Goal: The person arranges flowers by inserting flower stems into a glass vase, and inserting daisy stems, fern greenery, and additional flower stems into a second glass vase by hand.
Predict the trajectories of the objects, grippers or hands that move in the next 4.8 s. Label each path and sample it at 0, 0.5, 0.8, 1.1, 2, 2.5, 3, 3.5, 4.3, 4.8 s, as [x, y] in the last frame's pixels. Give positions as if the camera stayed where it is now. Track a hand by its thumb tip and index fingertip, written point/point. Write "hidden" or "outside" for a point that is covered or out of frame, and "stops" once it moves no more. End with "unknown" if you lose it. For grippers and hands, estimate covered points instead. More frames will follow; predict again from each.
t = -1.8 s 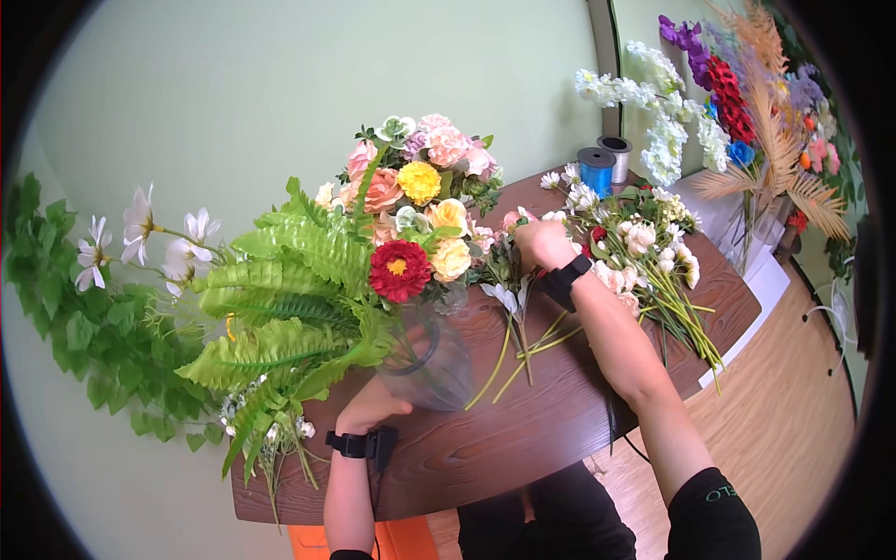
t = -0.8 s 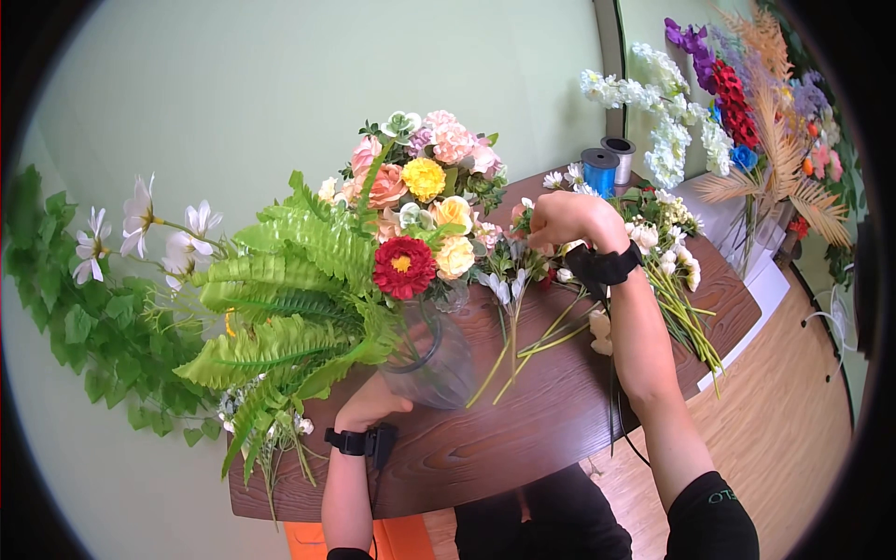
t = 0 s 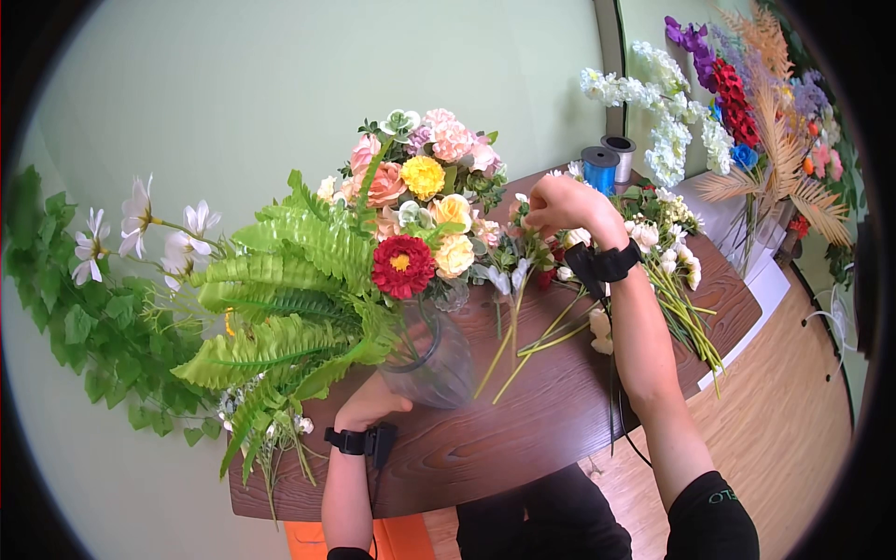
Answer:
pink rose and mixed flower bunch: [518, 245] [522, 246] [521, 248] [521, 251] [507, 244] [505, 252] [520, 254] [520, 253] [497, 268] [498, 265]
right hand: [534, 218]/[544, 221] [549, 223]/[533, 215] [549, 230]/[529, 216] [544, 232]/[539, 226] [511, 272]/[519, 270] [517, 269]/[527, 265] [529, 211]/[538, 202] [518, 210]/[530, 203] [491, 234]/[499, 228] [497, 226]/[507, 218]

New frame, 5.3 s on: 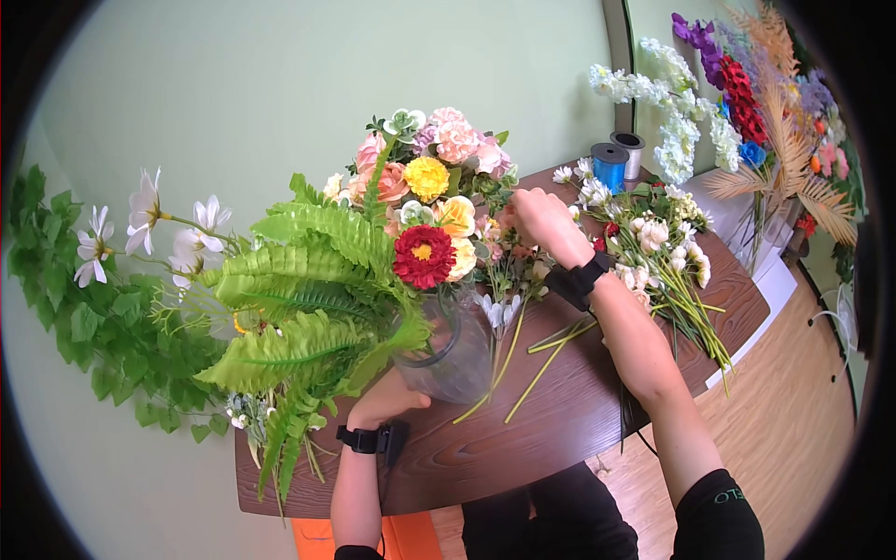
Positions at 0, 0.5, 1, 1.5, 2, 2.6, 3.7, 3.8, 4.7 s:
right hand: [517, 213]/[519, 213] [518, 213]/[518, 215] [516, 219]/[518, 221] [511, 228]/[512, 227] [512, 232]/[512, 230] [504, 240]/[506, 237] [512, 239]/[509, 236] [512, 240]/[509, 236] [500, 244]/[498, 238]

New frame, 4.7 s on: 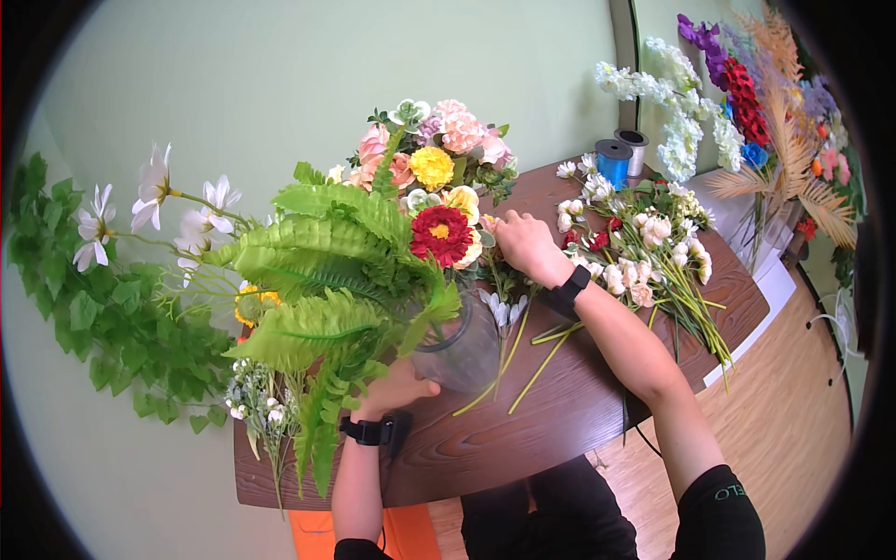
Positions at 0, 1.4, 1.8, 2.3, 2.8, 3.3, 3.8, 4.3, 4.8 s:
clear glass vase with ferns and daisies: [455, 346] [453, 345] [451, 344] [454, 347] [455, 344] [460, 345] [460, 347] [453, 358] [471, 359]
pink rose and mixed flower bunch: [504, 263] [508, 237] [523, 239] [523, 239] [537, 211] [572, 167] [623, 118] [653, 57] [501, 235]
left hand: [437, 382]/[435, 334] [438, 386]/[436, 330] [438, 388]/[430, 332] [439, 397]/[432, 339] [438, 377]/[436, 360] [437, 372]/[441, 327] [439, 374]/[444, 328] [448, 378]/[437, 370] [458, 378]/[456, 318]
right hand: [505, 236]/[503, 230] [525, 190]/[528, 185] [535, 183]/[537, 181] [491, 295]/[510, 286] [526, 273]/[537, 296] [590, 213]/[584, 238] [601, 209]/[605, 227] [595, 143]/[609, 168] [506, 321]/[495, 299]

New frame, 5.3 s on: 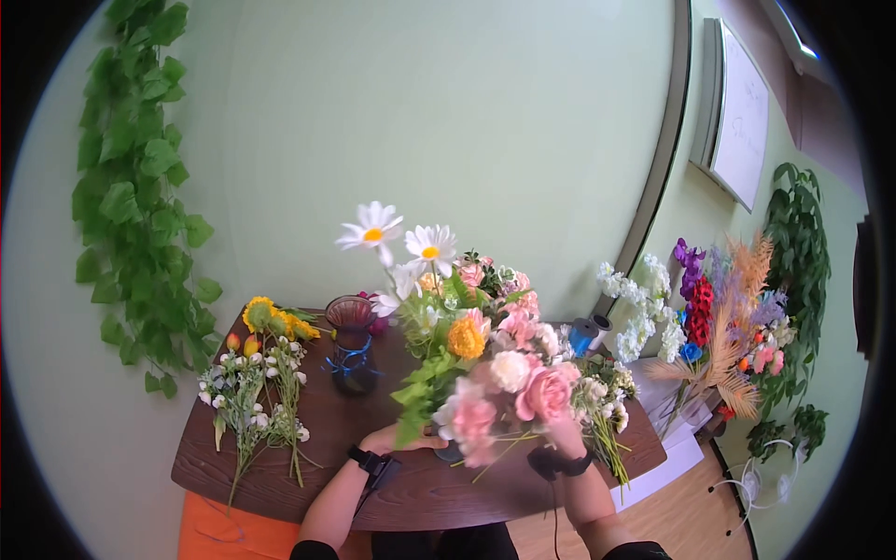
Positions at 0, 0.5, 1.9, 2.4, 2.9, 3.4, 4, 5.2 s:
clear glass vase with ferns and daisies: [451, 437] [456, 438] [439, 417] [501, 418] [467, 420] [459, 425] stops
pink rose and mixed flower bunch: [504, 378] [518, 380] [453, 377] stops
red carnation stem: hidden hidden [559, 384] [609, 344] [682, 323] [692, 328] [520, 297] [622, 305]
left hand: [450, 446]/[455, 412] [443, 440]/[454, 417] [416, 434]/[396, 402] [483, 413]/[482, 389] [456, 392]/[431, 369] [443, 391]/[413, 372] [438, 392]/[406, 375] [436, 389]/[410, 381]
right hand: [531, 403]/[535, 372] [536, 390]/[525, 368] [586, 420]/[587, 420] [609, 403]/[612, 397] [628, 370]/[632, 366] [624, 369]/[622, 361] [518, 378]/[522, 371] [577, 358]/[575, 347]

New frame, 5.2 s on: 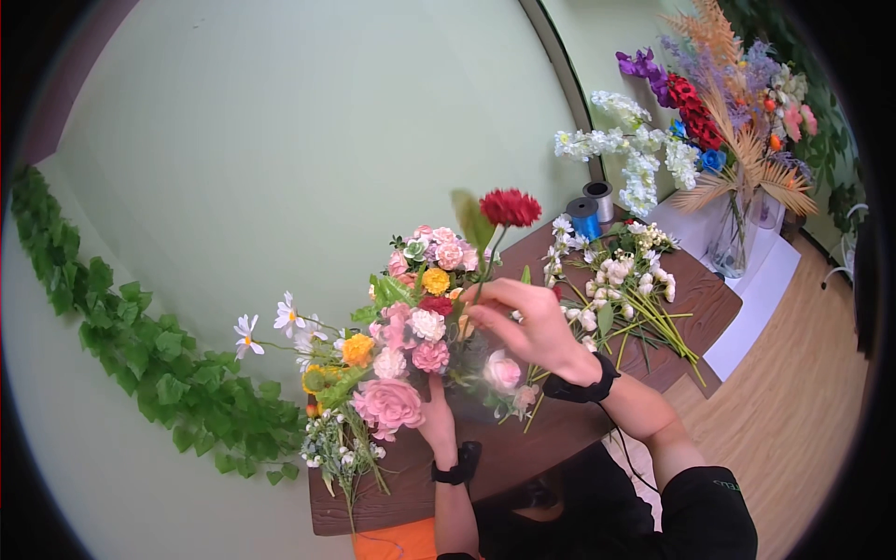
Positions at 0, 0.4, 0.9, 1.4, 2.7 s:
red carnation stem: [507, 213] [433, 324] [457, 357] [453, 367] [453, 367]
left hand: [431, 373]/[414, 375] [430, 373]/[418, 373] [433, 377]/[410, 374] [437, 388]/[430, 382] [436, 406]/[426, 390]
right hand: [480, 306]/[475, 295] [454, 366]/[447, 353] [480, 349]/[463, 338] [481, 342]/[472, 335] [579, 382]/[572, 367]

